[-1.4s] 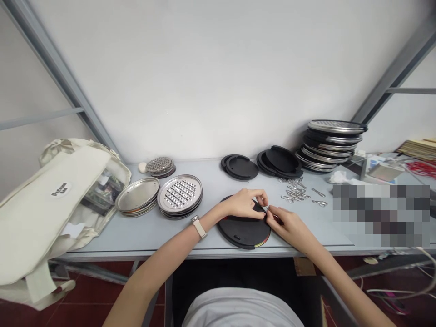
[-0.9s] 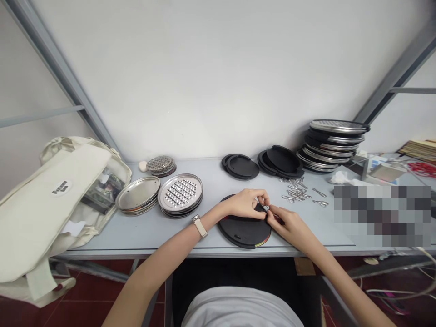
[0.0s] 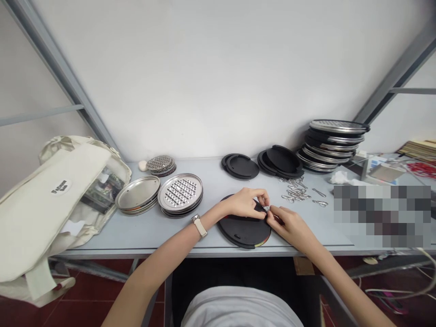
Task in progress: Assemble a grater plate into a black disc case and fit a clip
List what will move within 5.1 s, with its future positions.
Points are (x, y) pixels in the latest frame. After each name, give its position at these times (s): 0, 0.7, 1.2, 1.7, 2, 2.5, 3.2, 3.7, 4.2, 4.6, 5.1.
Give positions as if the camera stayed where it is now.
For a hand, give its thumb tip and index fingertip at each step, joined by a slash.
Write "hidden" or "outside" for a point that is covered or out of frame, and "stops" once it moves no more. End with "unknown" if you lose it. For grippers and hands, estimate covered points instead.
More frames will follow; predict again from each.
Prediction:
right hand: (268, 214)/(275, 224) (269, 214)/(275, 224) (269, 214)/(273, 224) (269, 214)/(273, 223) (269, 214)/(275, 224) (269, 214)/(277, 225) (267, 210)/(271, 218) (267, 210)/(267, 215) (268, 211)/(268, 218) stops

